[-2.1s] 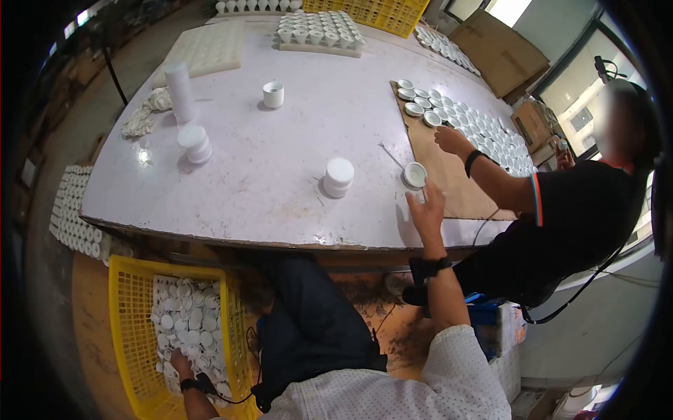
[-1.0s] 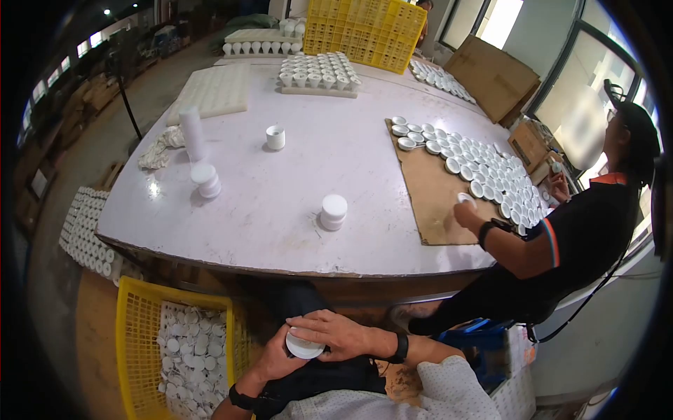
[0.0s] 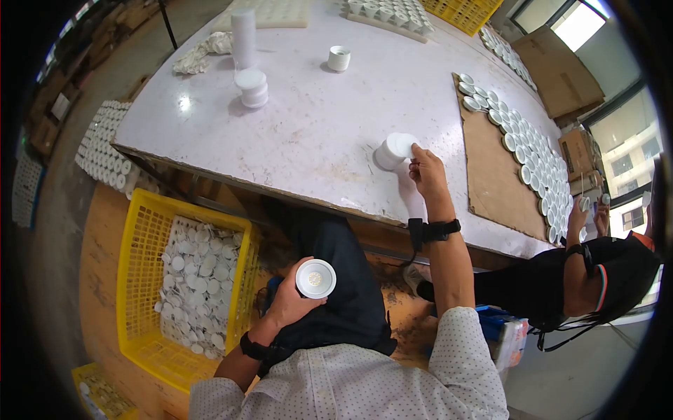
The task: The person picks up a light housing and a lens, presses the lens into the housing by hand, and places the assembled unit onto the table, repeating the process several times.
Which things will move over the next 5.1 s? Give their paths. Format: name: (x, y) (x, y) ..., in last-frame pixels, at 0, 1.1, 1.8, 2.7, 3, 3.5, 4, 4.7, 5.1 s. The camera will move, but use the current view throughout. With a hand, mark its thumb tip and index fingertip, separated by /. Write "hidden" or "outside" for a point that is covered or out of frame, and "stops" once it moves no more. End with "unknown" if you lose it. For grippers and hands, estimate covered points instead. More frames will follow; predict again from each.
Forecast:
white round light housing: (316, 279) (327, 252) (326, 255) (253, 259) hidden hidden hidden hidden hidden
white round light housing: hidden hidden hidden hidden hidden hidden (463, 156) (463, 162) (358, 245)
white frosted lens disc: (402, 145) (364, 235) (326, 253) (254, 258) hidden hidden hidden hidden hidden
left hand: (324, 300)/(311, 259) (335, 277)/(321, 234) (328, 262)/(318, 234) (244, 257)/(248, 252) (203, 302)/(192, 296) (250, 257)/(259, 261) (294, 263)/(298, 263) (295, 267)/(298, 262) (365, 265)/(351, 223)
right hand: (413, 144)/(414, 156) (371, 234)/(366, 233) (333, 253)/(337, 244) (342, 249)/(343, 250) (340, 250)/(340, 252) (336, 249)/(336, 251) (431, 201)/(436, 199) (453, 165)/(472, 160) (358, 266)/(372, 220)

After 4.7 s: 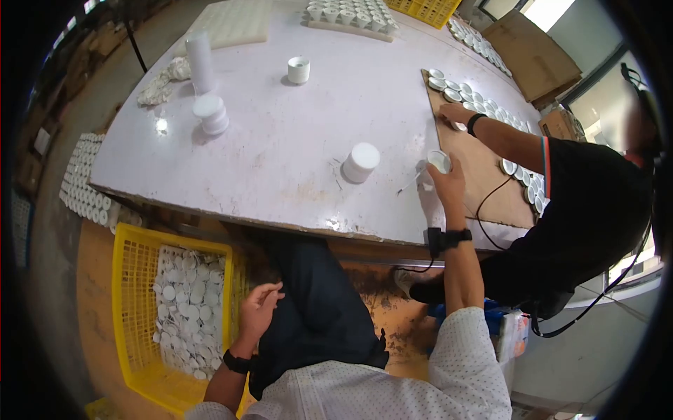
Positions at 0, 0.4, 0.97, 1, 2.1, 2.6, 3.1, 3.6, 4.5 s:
white round light housing: (439, 163) (329, 269) (293, 291) (292, 292) (300, 280) (295, 281) (290, 284) (286, 286) (290, 292)
white frosted lens disc: (365, 155) (365, 155) (368, 154) (370, 154) (370, 207) (301, 277) (295, 280) (291, 282) (293, 289)
left hand: (275, 291)/(278, 286) (342, 285)/(322, 244) (312, 305)/(289, 272) (312, 305)/(289, 273) (317, 294)/(300, 261) (306, 289)/(300, 260) (291, 280)/(293, 262) (285, 275)/(292, 264) (292, 283)/(294, 270)
right hand: (428, 167)/(448, 158) (334, 288)/(343, 240) (373, 152)/(381, 154) (375, 151)/(382, 155) (377, 215)/(376, 201) (328, 291)/(304, 279) (312, 296)/(298, 287) (308, 299)/(296, 290) (305, 282)/(316, 280)

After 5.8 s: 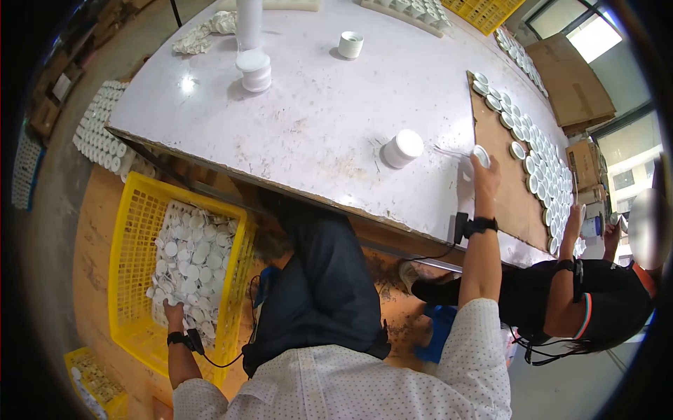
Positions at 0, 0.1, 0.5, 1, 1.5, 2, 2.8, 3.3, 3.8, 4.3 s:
white round light housing: (481, 156) (489, 171) (344, 258) (301, 277) (302, 274) (320, 268) (309, 269) (305, 273) (291, 270) hidden
white frosted lens disc: (409, 143) (409, 143) (409, 143) (409, 142) (416, 147) (406, 201) (317, 259) (313, 263) (304, 261) hidden
left hand: (176, 300)/(168, 296) (186, 289)/(179, 283) (340, 278)/(329, 229) (319, 284)/(302, 249) (317, 284)/(302, 252) (330, 279)/(318, 243) (320, 265)/(311, 239) (310, 262)/(309, 243) (300, 258)/(296, 241) (190, 287)/(179, 280)
right hand: (470, 156)/(490, 158) (477, 170)/(498, 168) (351, 269)/(369, 218) (415, 143)/(426, 147) (428, 148)/(426, 156) (411, 201)/(410, 204) (326, 255)/(331, 251) (323, 256)/(331, 256) (320, 260)/(327, 257) (428, 200)/(434, 197)

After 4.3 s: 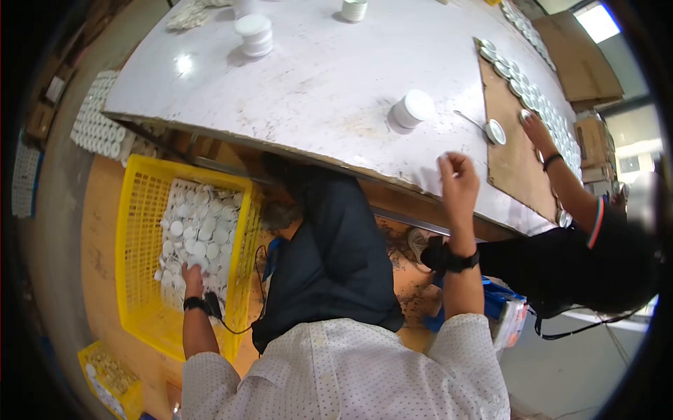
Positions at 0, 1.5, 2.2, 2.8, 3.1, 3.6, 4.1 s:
white round light housing: (494, 132) (328, 230) (332, 223) (334, 215) (334, 217) (335, 222) (250, 218)
white frosted lens disc: (420, 105) (419, 104) (406, 158) (335, 218) (332, 220) (331, 224) (252, 217)
left hand: (197, 265)/(186, 258) (335, 255)/(324, 210) (335, 246)/(326, 204) (342, 232)/(333, 202) (332, 222)/(330, 201) (331, 224)/(330, 204) (244, 209)/(245, 201)
right hand: (441, 161)/(447, 158) (428, 115)/(428, 132) (417, 163)/(409, 163) (360, 235)/(346, 221) (349, 240)/(339, 225) (346, 243)/(339, 231) (378, 215)/(376, 201)

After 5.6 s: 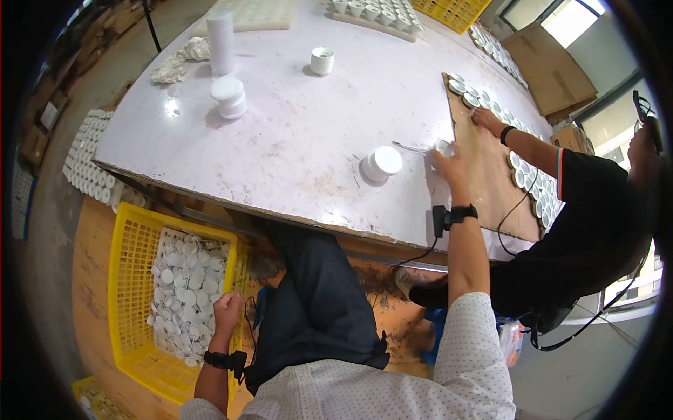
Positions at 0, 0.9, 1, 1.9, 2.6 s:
white round light housing: (443, 150) (308, 289) (311, 292) (309, 283) (311, 277)
white frosted lens disc: (388, 160) (388, 160) (388, 160) (393, 195) (311, 276)
left hand: (237, 293)/(241, 298) (311, 311)/(306, 274) (312, 312)/(306, 276) (312, 301)/(304, 265) (314, 283)/(303, 256)
right hand: (432, 151)/(451, 146) (377, 194)/(393, 173) (391, 163)/(405, 158) (404, 194)/(404, 191) (316, 271)/(326, 265)

